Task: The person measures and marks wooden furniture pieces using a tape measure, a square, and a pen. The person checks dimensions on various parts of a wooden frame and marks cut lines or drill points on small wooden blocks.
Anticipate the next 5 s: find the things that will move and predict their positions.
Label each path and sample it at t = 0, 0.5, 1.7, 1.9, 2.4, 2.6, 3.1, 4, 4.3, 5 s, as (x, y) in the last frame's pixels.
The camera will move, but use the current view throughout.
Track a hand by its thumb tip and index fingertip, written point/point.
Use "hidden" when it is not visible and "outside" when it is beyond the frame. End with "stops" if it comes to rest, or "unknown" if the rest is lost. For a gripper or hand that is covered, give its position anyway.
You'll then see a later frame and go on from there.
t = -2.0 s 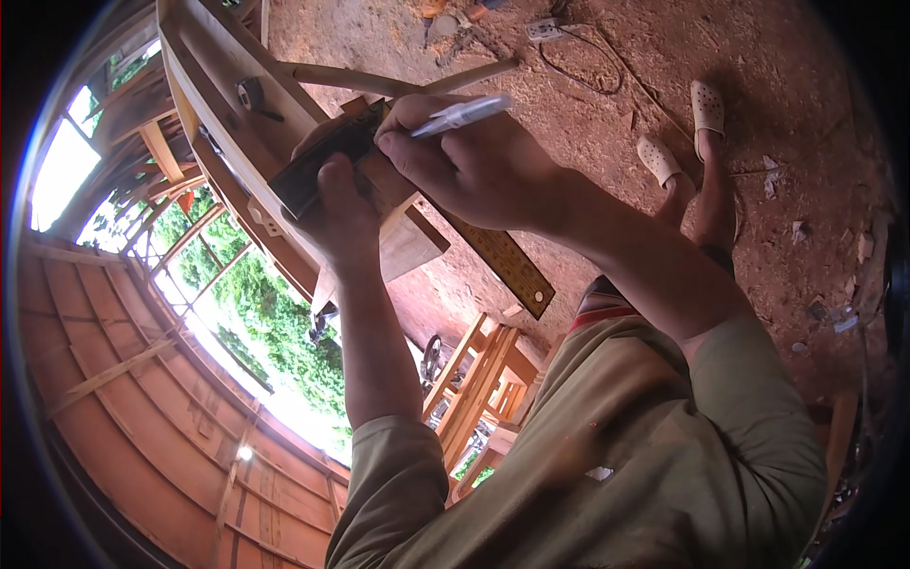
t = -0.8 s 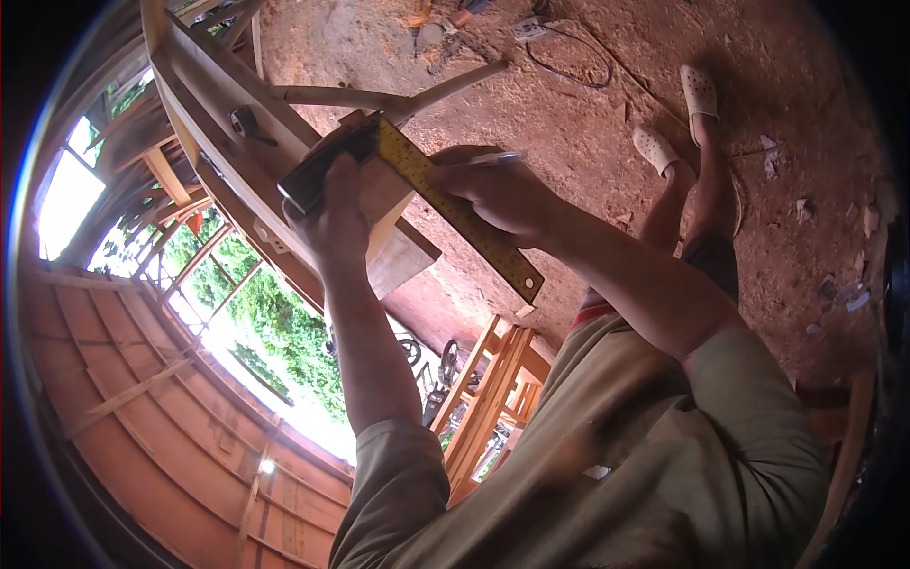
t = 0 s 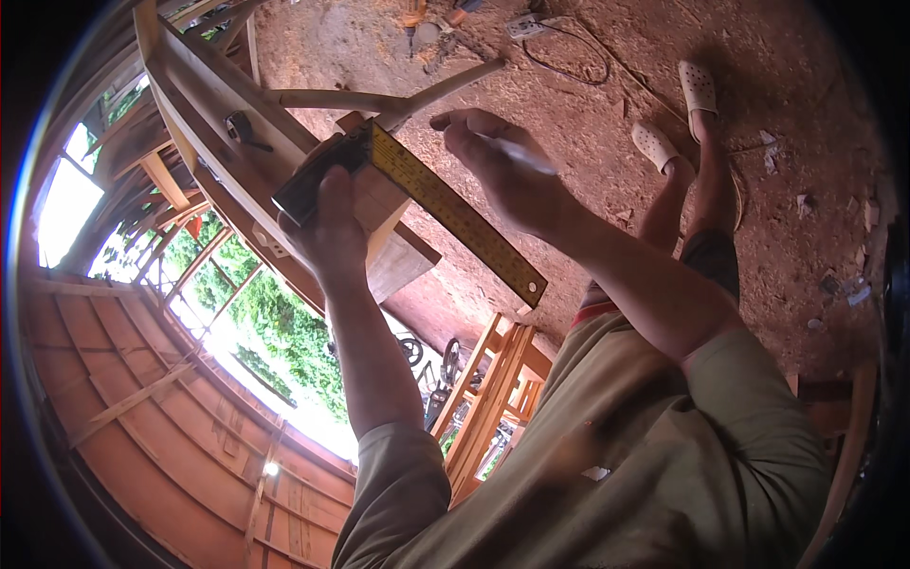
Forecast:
try square with yellow blade and black handle: (415, 176) (413, 180) (384, 147) (377, 140) (384, 148) (405, 168) (396, 158) (405, 172) (297, 71) outside
clear ballpoint pen: (515, 152) (464, 157) (454, 160) (445, 154) (457, 154) (480, 169) (456, 165) (538, 38) outside outside
left hand: (333, 167)/(328, 147) (336, 164)/(333, 146) (334, 166)/(331, 154) (336, 166)/(329, 152) (338, 168)/(330, 151) (336, 166)/(330, 150) (351, 168)/(344, 145) (378, 188)/(354, 163) (296, 99)/(277, 81) (163, 14)/(164, 12)
right hand: (446, 143)/(433, 139) (408, 172)/(406, 162) (397, 170)/(399, 158) (392, 166)/(393, 157) (408, 178)/(414, 170) (434, 195)/(440, 191) (403, 173)/(407, 163) (485, 71)/(490, 80) (377, 7)/(399, 16) outside

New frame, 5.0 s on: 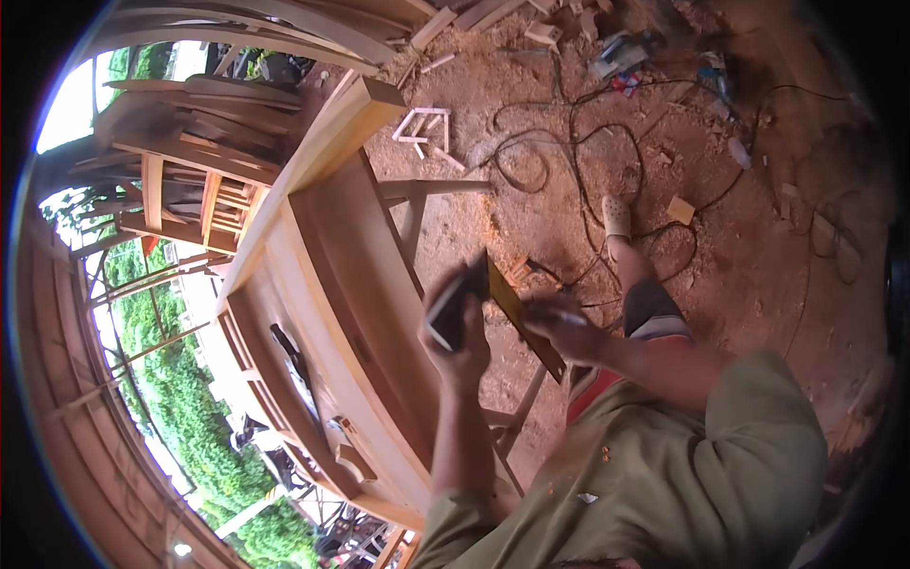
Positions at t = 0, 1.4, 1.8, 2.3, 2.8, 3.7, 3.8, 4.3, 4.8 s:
try square with yellow blade and black handle: (505, 296) (391, 121) (391, 114) (390, 106) (389, 102) (386, 88) (387, 89) (387, 93) (391, 107)
clear ballpoint pen: (560, 316) (445, 164) (487, 141) (445, 114) (443, 112) (431, 102) (431, 100) (437, 103) (452, 106)
left hand: (472, 295)/(459, 268) (354, 83)/(350, 77) (351, 88)/(353, 80) (354, 84)/(353, 79) (356, 82)/(356, 80) (362, 78)/(355, 79) (363, 80)/(355, 80) (361, 75)/(358, 78) (358, 83)/(354, 78)
right hand: (520, 320)/(511, 322) (400, 146)/(395, 156) (447, 118)/(437, 128) (409, 103)/(402, 104) (406, 101)/(399, 103) (394, 90)/(394, 92) (395, 88)/(395, 90) (400, 94)/(401, 100) (412, 101)/(414, 113)

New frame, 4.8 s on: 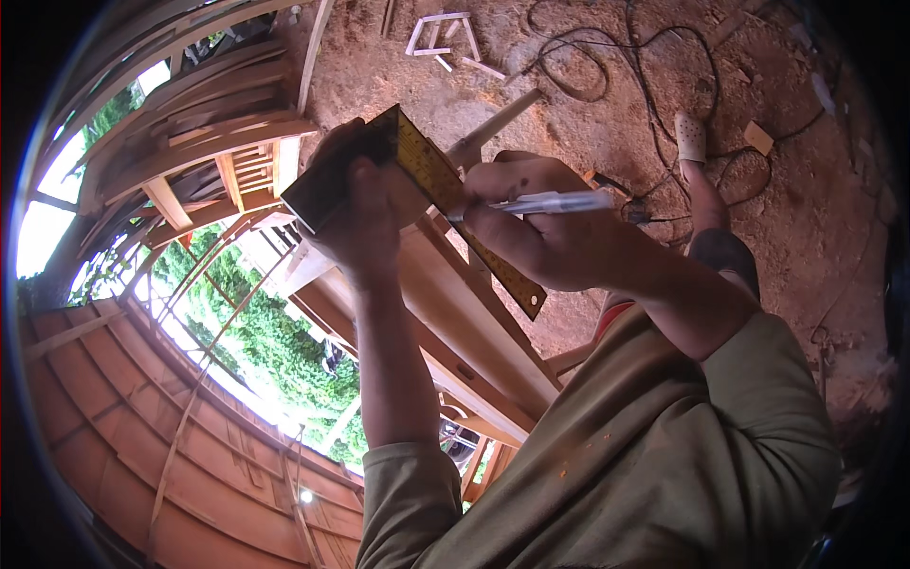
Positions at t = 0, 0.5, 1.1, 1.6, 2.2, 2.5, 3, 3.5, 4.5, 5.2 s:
try square with yellow blade and black handle: (429, 169) (410, 148) (429, 169) (408, 141) (424, 162) (425, 166) (437, 172) stops
clear ballpoint pen: (537, 205) (507, 191) (542, 199) (497, 189) (519, 218) (528, 216) (563, 175) (517, 160) (506, 155) (508, 176)
right hand: (474, 215)/(479, 217) (440, 186)/(433, 170) (471, 218)/(472, 217) (429, 181)/(423, 168) (463, 206)/(483, 207) (469, 217)/(481, 210) (489, 153)/(473, 160) (454, 175)/(447, 180) (445, 166)/(437, 175) (445, 180)/(437, 185)

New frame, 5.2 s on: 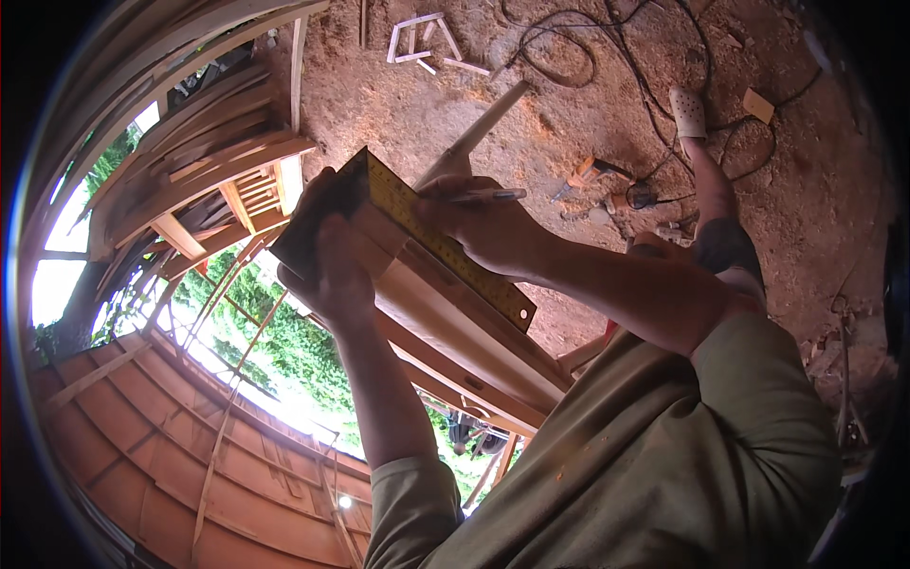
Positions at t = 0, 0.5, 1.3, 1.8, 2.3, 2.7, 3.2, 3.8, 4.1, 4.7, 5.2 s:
try square with yellow blade and black handle: (405, 205) (405, 208) (406, 207) (387, 187) (383, 177) (384, 178) (387, 178) (407, 189) (410, 193) (409, 195) (393, 170)
clear ballpoint pen: (482, 196) (481, 194) (478, 202) (479, 232) (457, 234) (463, 230) (468, 225) (488, 237) (502, 245) (507, 248) (473, 219)
left hand: (330, 216)/(317, 185) (334, 211)/(321, 180) (336, 213)/(325, 182) (339, 215)/(326, 193) (343, 215)/(324, 196) (339, 212)/(324, 185) (342, 209)/(334, 199) (343, 218)/(325, 199) (342, 215)/(325, 193) (336, 208)/(329, 188) (332, 205)/(320, 198)
right hand: (417, 211)/(412, 215) (418, 213)/(412, 217) (427, 203)/(414, 202) (414, 228)/(414, 212) (400, 227)/(406, 212) (403, 230)/(413, 216) (404, 227)/(410, 213) (431, 245)/(441, 233) (439, 255)/(452, 242) (437, 254)/(442, 241) (410, 227)/(421, 216)

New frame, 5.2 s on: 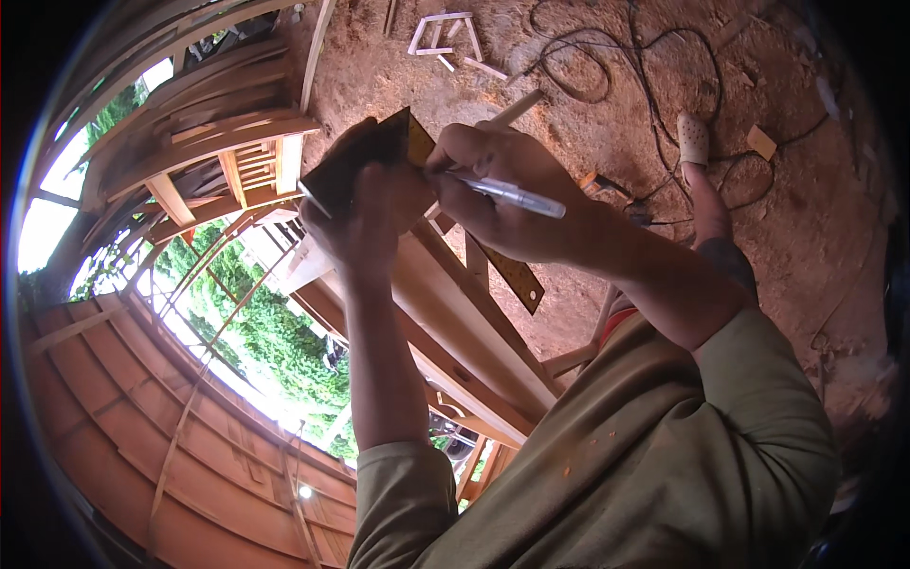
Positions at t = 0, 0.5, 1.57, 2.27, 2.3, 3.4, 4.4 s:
try square with yellow blade and black handle: (418, 145) (379, 136) (500, 422) (484, 410) stops
clear ballpoint pen: (503, 191) (605, 526) outside (556, 521) (552, 522) (666, 528) (555, 392)
yellow and black tape measure: hidden hidden (558, 431) (558, 431) (558, 431) (558, 431) (555, 397)
left hand: (357, 164)/(345, 157) (292, 178)/(311, 140) (516, 448)/(503, 441) (537, 418)/(534, 416) (542, 419)/(540, 417) (741, 391)/(746, 380) (714, 406)/(718, 403)
right hand: (442, 189)/(453, 181) (573, 544)/(562, 531) outside/(543, 568) (533, 506)/(543, 477) (533, 503)/(540, 478) (675, 521)/(668, 524) (552, 396)/(534, 391)

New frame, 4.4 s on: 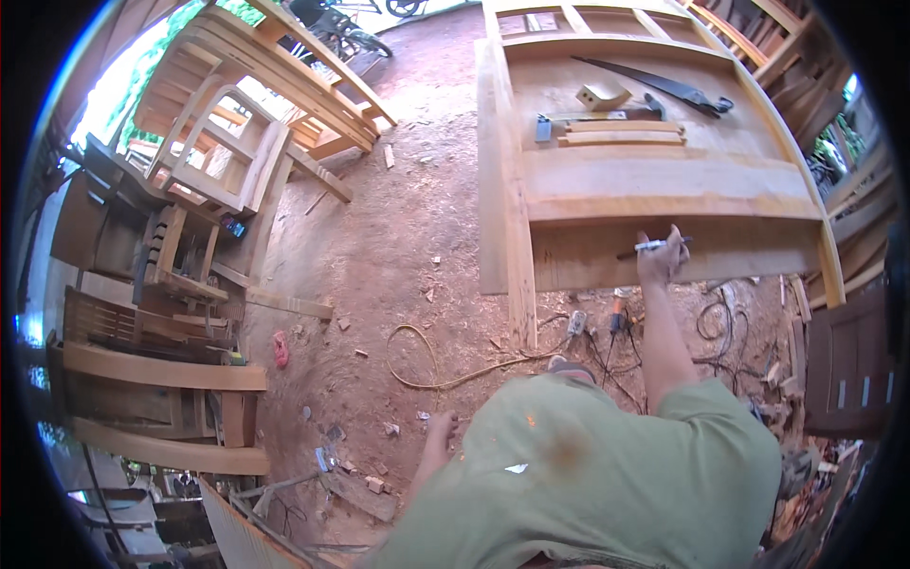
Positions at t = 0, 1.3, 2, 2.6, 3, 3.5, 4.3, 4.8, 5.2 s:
clear ballpoint pen: (660, 245) (560, 314) (539, 337) (471, 280) (494, 281) (517, 270) (520, 278) (494, 268) (485, 242)
yellow and black tape measure: (680, 253) (568, 308) (544, 340) (474, 266) (491, 273) (523, 274) (529, 289) (492, 278) (486, 257)
curved wooden block with drilled holes: (603, 98) (603, 98) (603, 98) (602, 193) (593, 183) (591, 181) (569, 198) (495, 210) (500, 216)
left hand: (453, 412)/(456, 415) (570, 274)/(568, 274) (607, 96)/(604, 105) (593, 202)/(599, 215) (570, 202)/(557, 205) (532, 228)/(540, 222) (593, 193)/(584, 210) (535, 199)/(527, 231) (469, 198)/(528, 239)
right hand: (644, 235)/(674, 227) (542, 295)/(578, 295) (545, 316)/(561, 335) (449, 260)/(483, 259) (482, 250)/(504, 262) (517, 259)/(525, 266) (528, 270)/(526, 275) (492, 262)/(494, 266) (485, 243)/(486, 245)

